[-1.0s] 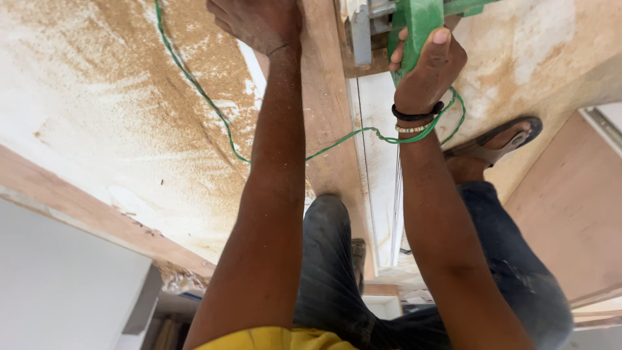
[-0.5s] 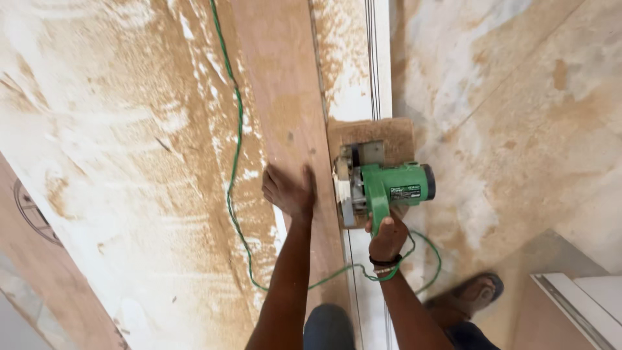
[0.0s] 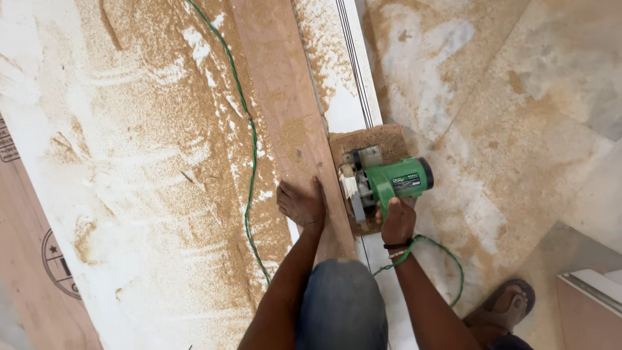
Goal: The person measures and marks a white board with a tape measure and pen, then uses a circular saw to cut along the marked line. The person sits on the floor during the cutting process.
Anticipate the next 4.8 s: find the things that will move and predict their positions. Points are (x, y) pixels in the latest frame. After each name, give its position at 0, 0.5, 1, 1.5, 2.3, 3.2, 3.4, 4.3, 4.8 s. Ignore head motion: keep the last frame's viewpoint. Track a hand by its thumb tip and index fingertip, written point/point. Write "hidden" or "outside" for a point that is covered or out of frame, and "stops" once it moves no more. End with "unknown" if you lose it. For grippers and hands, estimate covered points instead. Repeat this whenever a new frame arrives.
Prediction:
green circular saw: (383, 182) (377, 176) (382, 152) (377, 134) (369, 98) (364, 40) (357, 25) outside outside
left hand: (315, 179)/(279, 183) (314, 177)/(277, 177) (311, 162)/(270, 154) (308, 163)/(269, 153) (261, 46)/(233, 57) (257, 45)/(236, 57) (260, 42)/(237, 54) (261, 39)/(237, 49) (264, 35)/(238, 44)
right hand: (397, 197)/(380, 205) (392, 184)/(377, 194) (387, 164)/(371, 180) (378, 145)/(366, 164) (374, 114)/(361, 131) (353, 51)/(353, 67) (348, 32)/(347, 56) outside/(327, 6) outside

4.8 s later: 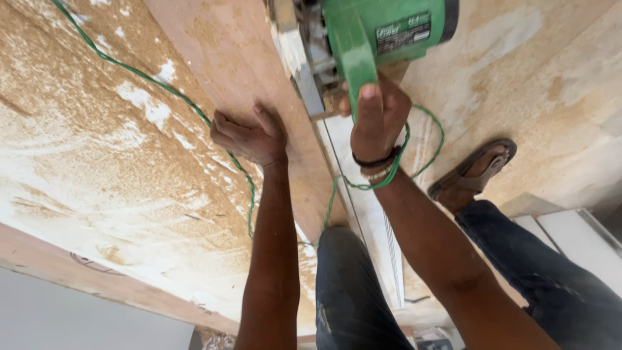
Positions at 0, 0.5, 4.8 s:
green circular saw: (362, 39) (322, 28) hidden
white board strip with black lines: (367, 204) (367, 204) (382, 254)
left hand: (254, 102)/(217, 109) (255, 102)/(217, 108) (308, 238)/(292, 231)
right hand: (373, 89)/(347, 84) (363, 25)/(335, 34) (381, 204)/(359, 195)

